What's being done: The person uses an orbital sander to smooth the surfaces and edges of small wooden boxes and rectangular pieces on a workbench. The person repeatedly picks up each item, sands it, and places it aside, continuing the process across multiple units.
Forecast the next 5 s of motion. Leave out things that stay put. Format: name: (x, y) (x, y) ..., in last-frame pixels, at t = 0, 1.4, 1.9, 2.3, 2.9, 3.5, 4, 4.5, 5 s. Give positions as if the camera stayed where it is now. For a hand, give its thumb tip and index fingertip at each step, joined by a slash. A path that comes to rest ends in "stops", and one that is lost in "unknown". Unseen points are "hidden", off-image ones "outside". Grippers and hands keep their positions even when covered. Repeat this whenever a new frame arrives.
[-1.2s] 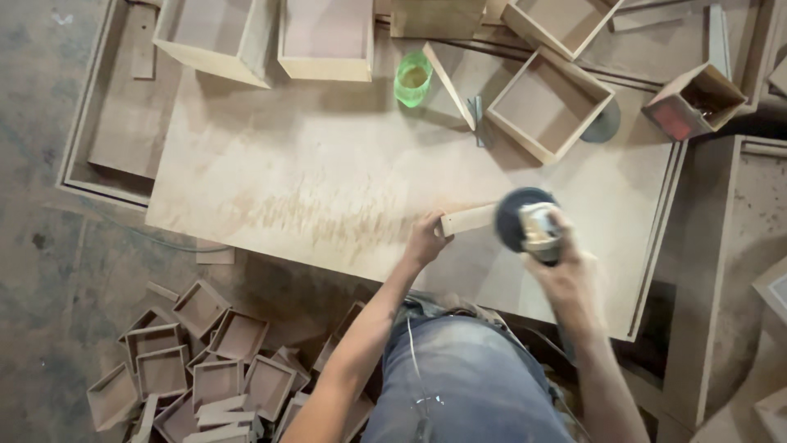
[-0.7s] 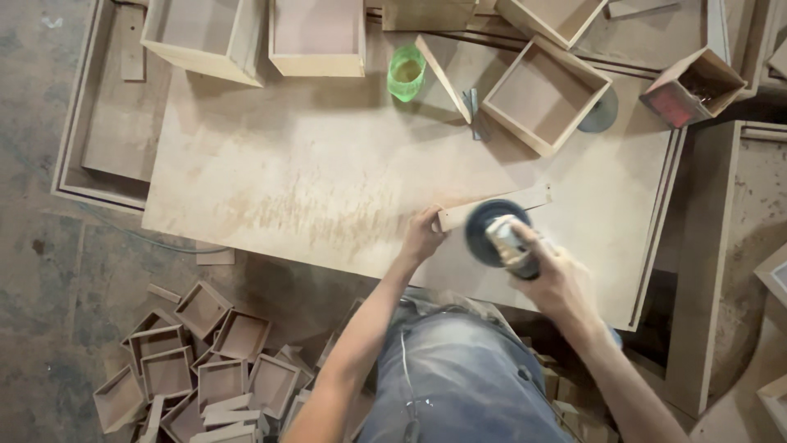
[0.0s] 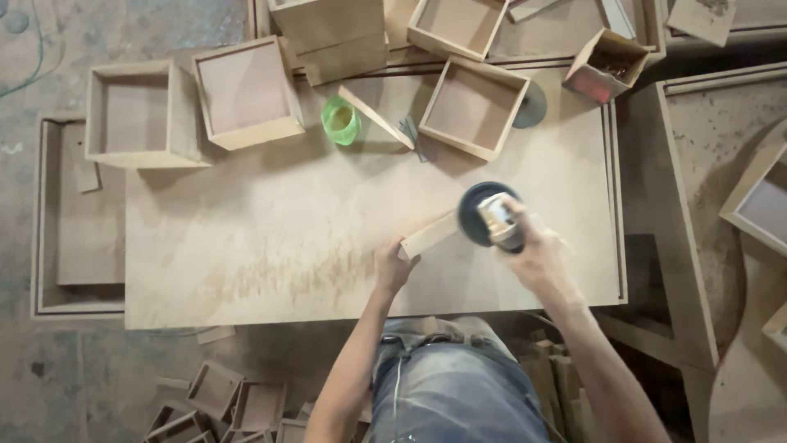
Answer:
left hand: (419, 257)/(409, 240) (421, 254)/(413, 241) (422, 258)/(414, 242) (413, 252)/(414, 241) (407, 259)/(405, 240) (387, 283)/(377, 234) (381, 264)/(376, 247) stops
right hand: (492, 250)/(501, 198) (477, 258)/(498, 211) (482, 257)/(506, 209) (444, 286)/(449, 238) (575, 269)/(633, 236) (520, 290)/(568, 252) (387, 298)/(375, 249) (443, 272)/(448, 220) (422, 293)/(421, 246)

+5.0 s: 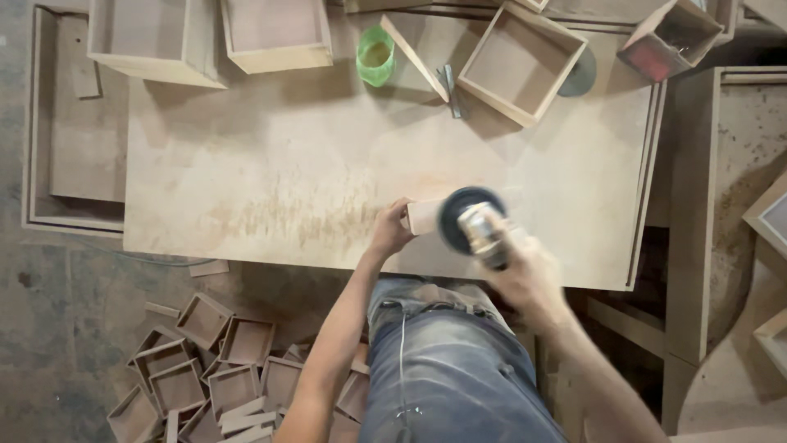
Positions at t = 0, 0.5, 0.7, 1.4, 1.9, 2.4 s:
left hand: (423, 225)/(418, 206) (428, 232)/(425, 205) (445, 227)/(447, 205) (421, 219)/(417, 199) (419, 218)/(420, 200) (419, 218)/(421, 205)
right hand: (483, 260)/(491, 211) (612, 294)/(679, 282) (593, 300)/(652, 285) (459, 260)/(479, 209) (474, 237)/(485, 188) (444, 264)/(447, 214)

